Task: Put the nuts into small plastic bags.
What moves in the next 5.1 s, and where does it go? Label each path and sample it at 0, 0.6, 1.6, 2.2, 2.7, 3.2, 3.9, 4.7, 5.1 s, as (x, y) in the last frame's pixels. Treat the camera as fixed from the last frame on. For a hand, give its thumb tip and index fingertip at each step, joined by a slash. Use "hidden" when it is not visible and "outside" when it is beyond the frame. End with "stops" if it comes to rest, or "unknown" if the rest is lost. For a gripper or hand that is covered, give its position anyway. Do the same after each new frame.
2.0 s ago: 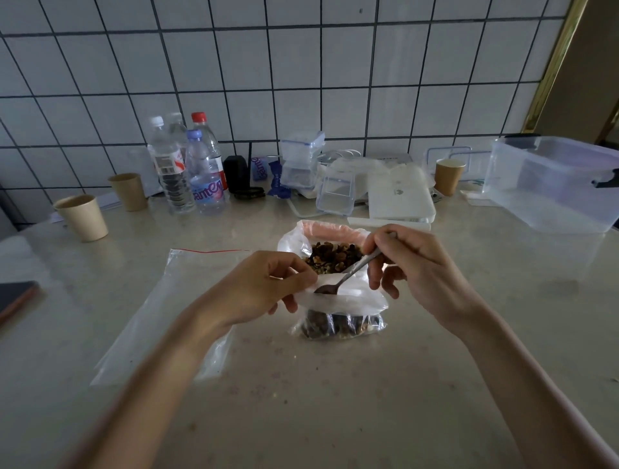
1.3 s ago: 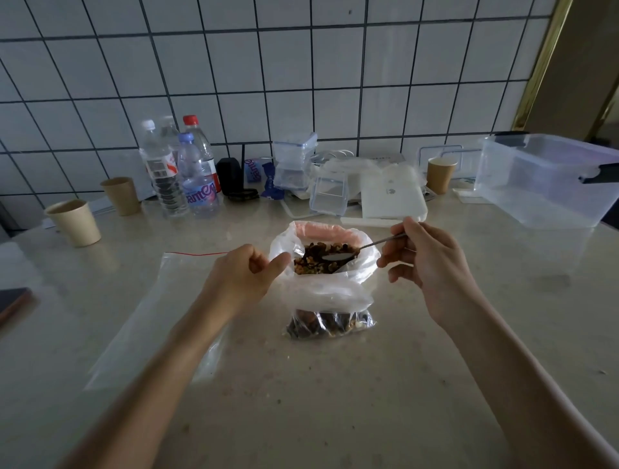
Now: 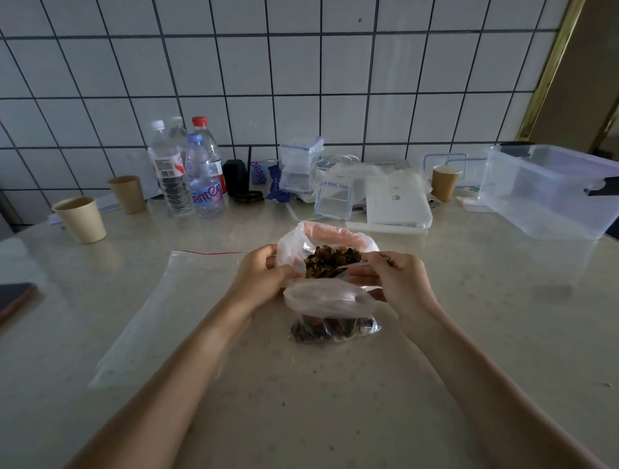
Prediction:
metal spoon: (354, 265) (357, 253) (383, 273) (374, 252) (359, 268) (351, 265) (352, 262) (369, 252) (362, 266)
left hand: (301, 273)/(299, 254) (289, 252)/(279, 245) (319, 279)/(319, 286) (290, 252)/(268, 286) (302, 272)/(298, 272) (302, 270)/(301, 259) (297, 260)/(297, 257) (312, 276)/(306, 290) (314, 273)/(316, 282)
right hand: (372, 258)/(357, 265) (392, 246)/(376, 251) (394, 226)/(394, 255) (421, 219)/(403, 240) (371, 244)/(364, 264) (365, 257)/(352, 268) (368, 260)/(354, 265) (407, 238)/(392, 242) (392, 236)/(380, 251)

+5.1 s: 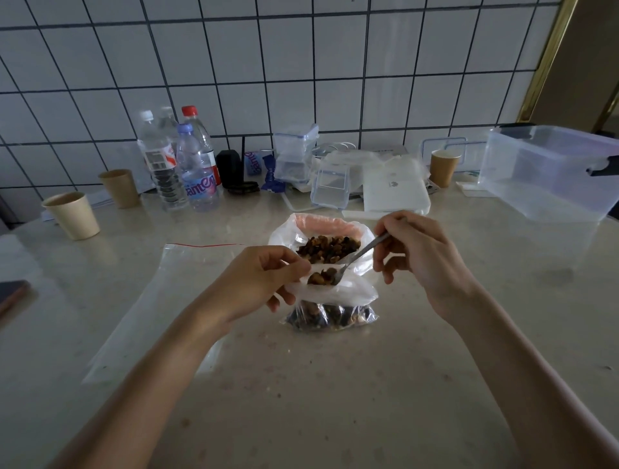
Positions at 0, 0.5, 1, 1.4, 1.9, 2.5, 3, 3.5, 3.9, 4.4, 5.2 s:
metal spoon: (358, 254) (356, 249) (358, 253) (343, 254) (339, 252) (349, 247) (366, 247) (360, 253) (362, 247) (343, 261) hidden
left hand: (308, 263)/(311, 272) (301, 259)/(300, 273) (291, 247)/(272, 274) (292, 263)/(290, 255) (291, 255)/(291, 250) (285, 249)/(284, 248) (301, 259)/(292, 281) (297, 263)/(299, 274) (299, 263)/(299, 274) (289, 264)/(292, 292) (298, 282)/(288, 275)
right hand: (387, 222)/(375, 238) (387, 218)/(373, 235) (379, 235)/(368, 246) (357, 245)/(344, 255) (354, 245)/(343, 251) (374, 241)/(367, 243) (404, 228)/(389, 237) (394, 236)/(381, 239) (395, 237)/(384, 244) (389, 250)/(392, 268) (351, 277)/(360, 283)

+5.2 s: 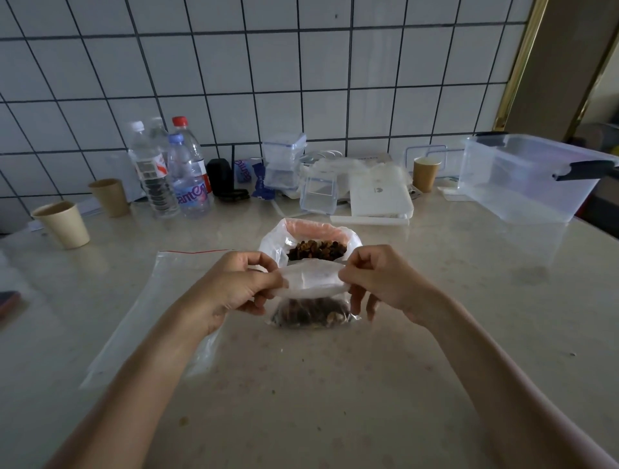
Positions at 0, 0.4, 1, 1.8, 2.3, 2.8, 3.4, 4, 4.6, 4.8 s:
small clear bag with nuts: (312, 294) (316, 295) (313, 285) (320, 283) (313, 272) (318, 278) (325, 288) (316, 289) (323, 286) (315, 275)
left hand: (289, 284)/(279, 278) (298, 261)/(287, 284) (291, 273)/(303, 270) (293, 246)/(287, 278) (288, 248)/(290, 247) (289, 248)/(277, 263) (306, 248)/(314, 265) (277, 247)/(278, 259) (267, 232)/(271, 231) (268, 230)/(263, 232)
right hand: (339, 278)/(348, 283) (343, 270)/(348, 288) (340, 258)/(327, 263) (345, 248)/(346, 269) (341, 252)/(336, 257) (352, 252)/(361, 265) (349, 250)/(330, 271) (356, 254)/(356, 255) (375, 225)/(370, 228) (368, 227)/(373, 233)

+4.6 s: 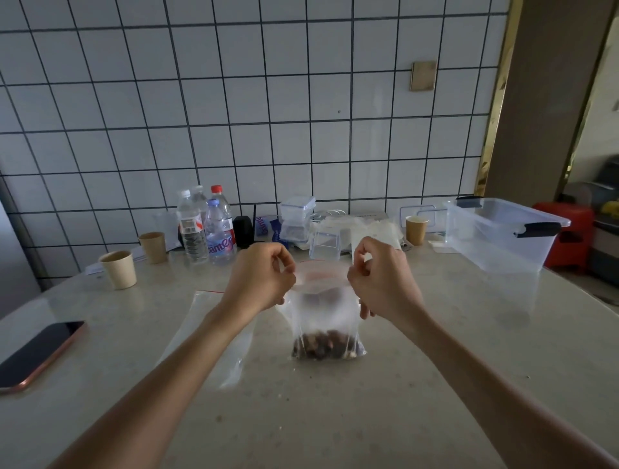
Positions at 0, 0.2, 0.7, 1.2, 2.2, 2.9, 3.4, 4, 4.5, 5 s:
small clear bag with nuts: (326, 315) (320, 307) (318, 312) (318, 316) (317, 320) (318, 321) (319, 322) (316, 317) stops
left hand: (286, 275)/(290, 274) (287, 273)/(284, 274) (285, 266)/(287, 263) (301, 311)/(304, 283) (304, 310)/(289, 299) (304, 307)/(302, 295) (304, 312)/(300, 294) (300, 292)/(286, 277) (280, 283)/(276, 267) (275, 281)/(273, 263)
right hand: (363, 271)/(359, 272) (358, 272)/(361, 276) (349, 270)/(354, 265) (339, 290)/(335, 273) (338, 305)/(347, 294) (330, 284)/(327, 277) (326, 278)/(331, 282) (330, 286)/(338, 279) (337, 289)/(342, 280) (328, 287)/(338, 280)

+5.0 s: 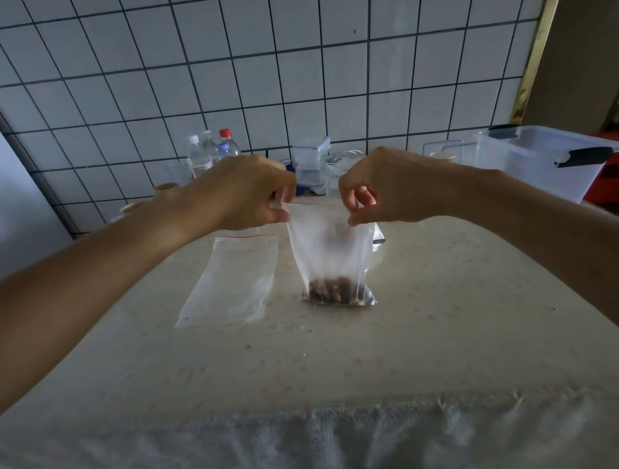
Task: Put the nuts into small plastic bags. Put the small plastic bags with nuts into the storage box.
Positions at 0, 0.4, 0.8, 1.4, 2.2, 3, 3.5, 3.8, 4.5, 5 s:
small clear bag with nuts: (333, 253) (333, 266) (336, 270) (342, 264) (348, 260) (351, 262) (368, 250) (440, 207) (434, 207) (433, 211)
left hand: (292, 220)/(288, 202) (333, 229)/(334, 220) (336, 245)/(335, 238) (347, 208)/(337, 226) (343, 237)/(319, 232) (311, 254)/(293, 208) (346, 250)/(349, 257) (366, 278)/(368, 274) (347, 268)/(350, 261) (231, 266)/(211, 268)
right hand: (346, 224)/(357, 215) (341, 236)/(341, 219) (354, 229)/(349, 226) (349, 205)/(343, 213) (359, 219)/(360, 221) (383, 229)/(392, 195) (380, 263)/(372, 269) (449, 220)/(442, 224) (461, 198)/(455, 194) (358, 264)/(356, 263)

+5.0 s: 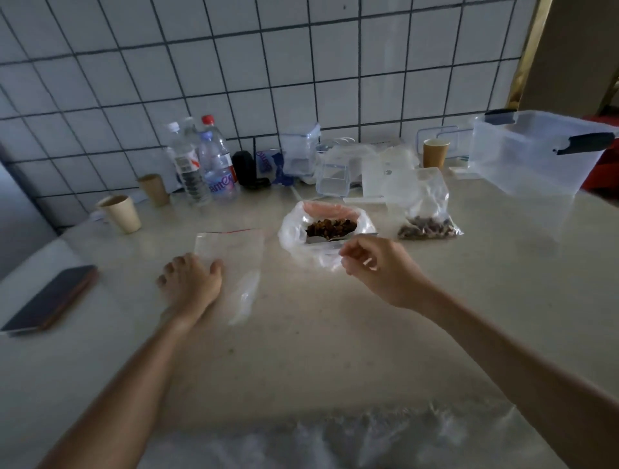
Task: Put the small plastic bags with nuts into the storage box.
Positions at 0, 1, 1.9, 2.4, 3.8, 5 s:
empty clear zip bag with red strip: (221, 275) (268, 253) (304, 250) (318, 233) (327, 236) (329, 247)
left hand: (214, 262)/(193, 265) (216, 196)/(220, 201) (280, 213)/(276, 213) (285, 220)/(288, 228) (299, 244)/(306, 240) (294, 241)/(284, 246)
right hand: (345, 260)/(343, 259) (315, 231)/(300, 213) (343, 213)/(351, 210) (360, 212)/(350, 214) (365, 237)/(361, 236) (362, 246)/(375, 246)

